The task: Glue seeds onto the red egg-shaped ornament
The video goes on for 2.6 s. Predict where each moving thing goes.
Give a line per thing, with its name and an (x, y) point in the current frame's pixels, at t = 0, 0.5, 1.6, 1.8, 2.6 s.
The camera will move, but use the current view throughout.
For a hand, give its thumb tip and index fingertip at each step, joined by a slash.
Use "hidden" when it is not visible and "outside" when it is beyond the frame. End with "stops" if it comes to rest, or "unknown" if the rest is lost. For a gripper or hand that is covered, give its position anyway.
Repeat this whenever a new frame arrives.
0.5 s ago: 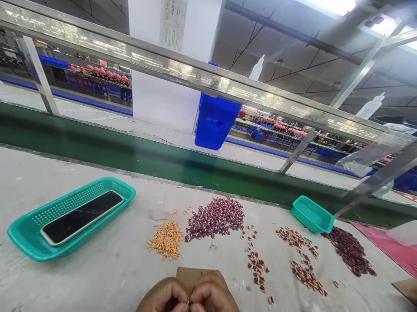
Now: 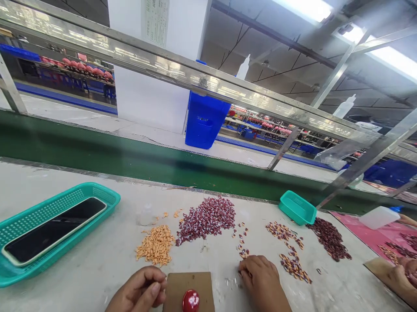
small purple seed: hidden hidden (201, 260) (192, 283) hidden
right hand: (244, 268)/(239, 272) (208, 236)/(205, 239) (206, 264)/(202, 264) (194, 284)/(194, 281) (199, 311)/(198, 311)

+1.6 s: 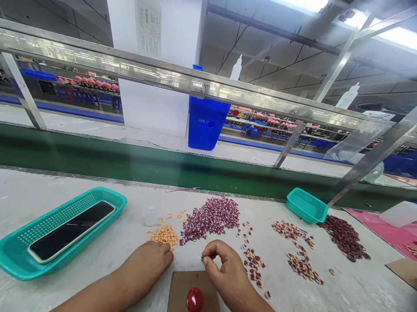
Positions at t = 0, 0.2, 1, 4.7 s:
small purple seed: (203, 258) (194, 280) hidden hidden
left hand: (160, 260)/(166, 270) (169, 259)/(172, 268) (187, 303)/(179, 305) (150, 259)/(155, 264)
right hand: (208, 262)/(204, 262) (196, 281)/(196, 278) (202, 308)/(202, 308) (213, 238)/(208, 242)

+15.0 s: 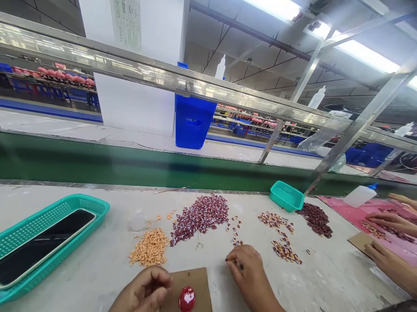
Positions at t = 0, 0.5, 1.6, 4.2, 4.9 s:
right hand: (230, 263)/(226, 266) (220, 229)/(215, 229) (202, 272)/(196, 271) unknown

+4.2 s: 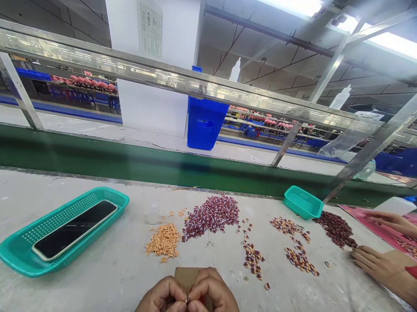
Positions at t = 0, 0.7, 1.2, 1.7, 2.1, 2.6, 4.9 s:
small purple seed: hidden hidden hidden (216, 244) (206, 265) hidden hidden

